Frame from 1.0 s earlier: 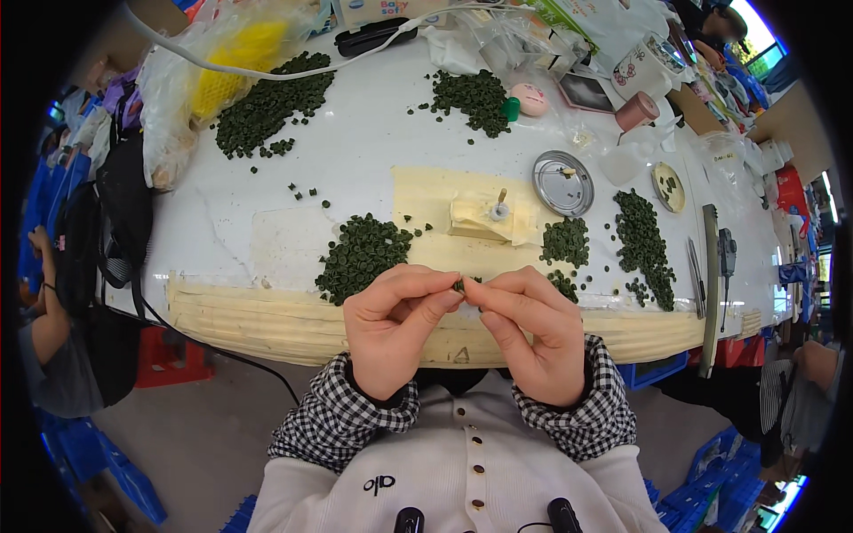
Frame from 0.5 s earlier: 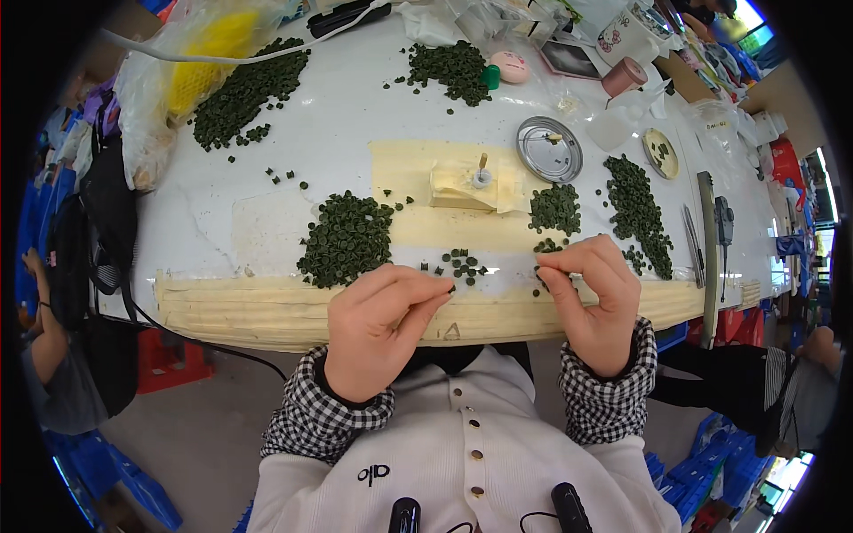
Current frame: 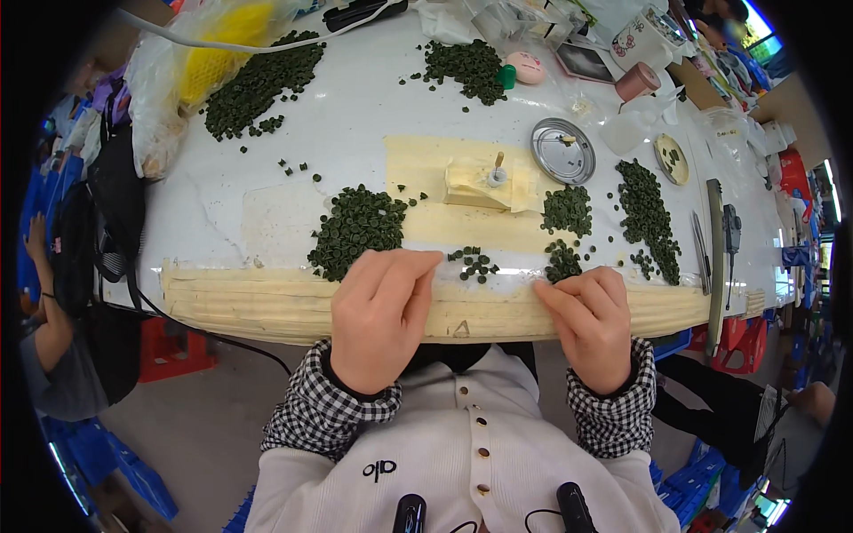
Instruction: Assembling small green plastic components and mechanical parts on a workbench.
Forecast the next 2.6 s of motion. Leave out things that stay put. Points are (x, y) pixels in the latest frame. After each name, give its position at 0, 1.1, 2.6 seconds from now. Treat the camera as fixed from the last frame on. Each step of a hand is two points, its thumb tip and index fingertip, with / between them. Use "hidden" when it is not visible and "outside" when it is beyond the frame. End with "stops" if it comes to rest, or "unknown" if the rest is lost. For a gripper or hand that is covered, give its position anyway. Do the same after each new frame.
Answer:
small green plastic component: hidden (510, 288) (476, 276)
left hand: (422, 273)/(431, 256) (472, 316)/(481, 295) (459, 288)/(464, 266)
right hand: (553, 307)/(549, 288) (519, 290)/(523, 276) (483, 284)/(490, 270)

